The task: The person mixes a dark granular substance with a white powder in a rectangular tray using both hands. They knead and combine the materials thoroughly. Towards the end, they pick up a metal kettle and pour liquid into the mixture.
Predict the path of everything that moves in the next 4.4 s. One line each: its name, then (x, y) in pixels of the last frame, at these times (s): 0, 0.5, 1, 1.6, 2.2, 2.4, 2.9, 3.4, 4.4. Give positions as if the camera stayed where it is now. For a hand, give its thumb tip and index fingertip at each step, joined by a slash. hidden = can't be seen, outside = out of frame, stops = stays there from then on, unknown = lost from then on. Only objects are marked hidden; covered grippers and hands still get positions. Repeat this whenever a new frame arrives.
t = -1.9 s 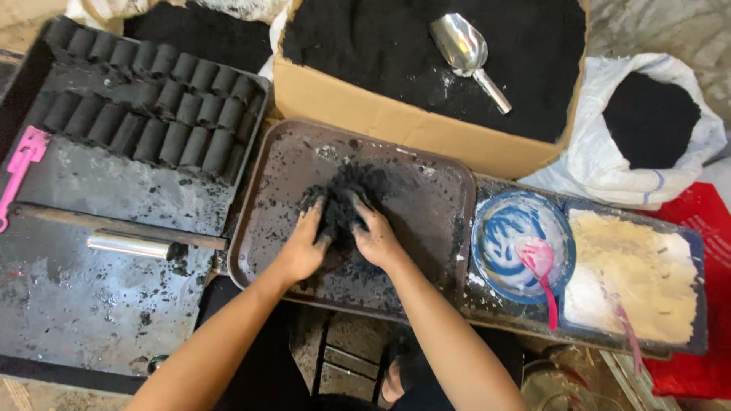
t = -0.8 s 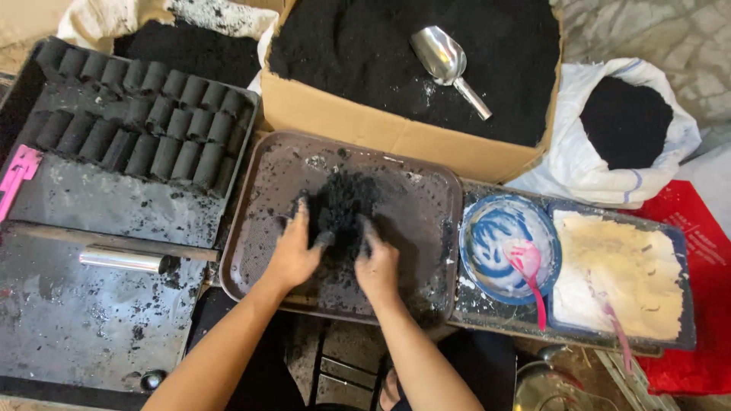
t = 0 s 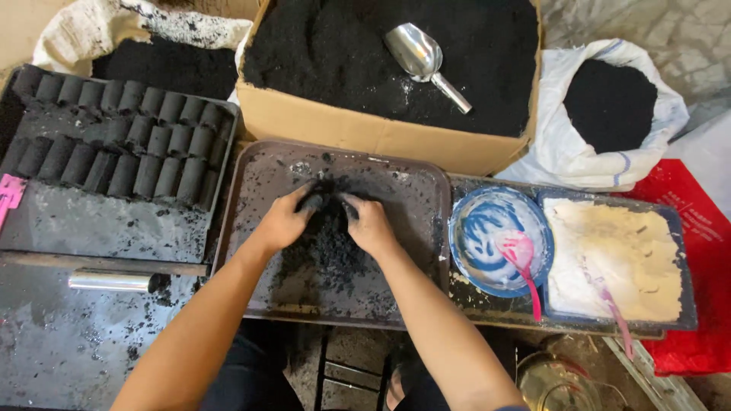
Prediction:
steel kettle with black handle: (560, 392) (560, 392) (560, 392) (560, 392) (560, 392) (560, 392) (560, 392) outside (557, 410)
left hand: (312, 204)/(317, 185) (316, 223)/(314, 215) (313, 235)/(313, 219) (311, 256)/(311, 214) (314, 284)/(316, 251) (314, 289)/(316, 262) (321, 293)/(322, 268) (326, 294)/(326, 268) (317, 301)/(317, 274)
right hand: (341, 202)/(338, 195) (352, 221)/(354, 221) (349, 231)/(354, 222) (362, 260)/(367, 240) (387, 297)/(387, 258) (434, 326)/(434, 299) outside outside outside

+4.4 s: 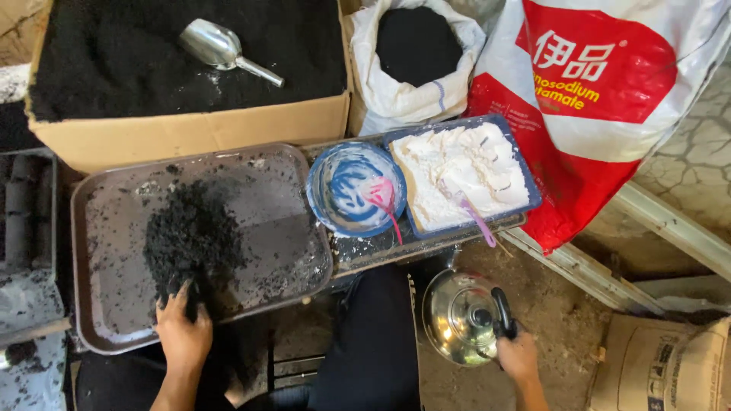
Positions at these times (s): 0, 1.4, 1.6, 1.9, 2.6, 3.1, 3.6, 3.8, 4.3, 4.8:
steel kettle with black handle: (467, 316) (489, 285) (480, 276) (472, 271) (470, 255) (471, 250) (480, 247) stops
right hand: (505, 340)/(501, 340) (588, 278)/(576, 247) (570, 262)/(553, 236) (546, 243)/(537, 228) (509, 217)/(507, 207) (498, 213)/(499, 197) (514, 204)/(509, 190) (516, 203)/(512, 189) (523, 202)/(526, 198) (522, 203)/(518, 193)

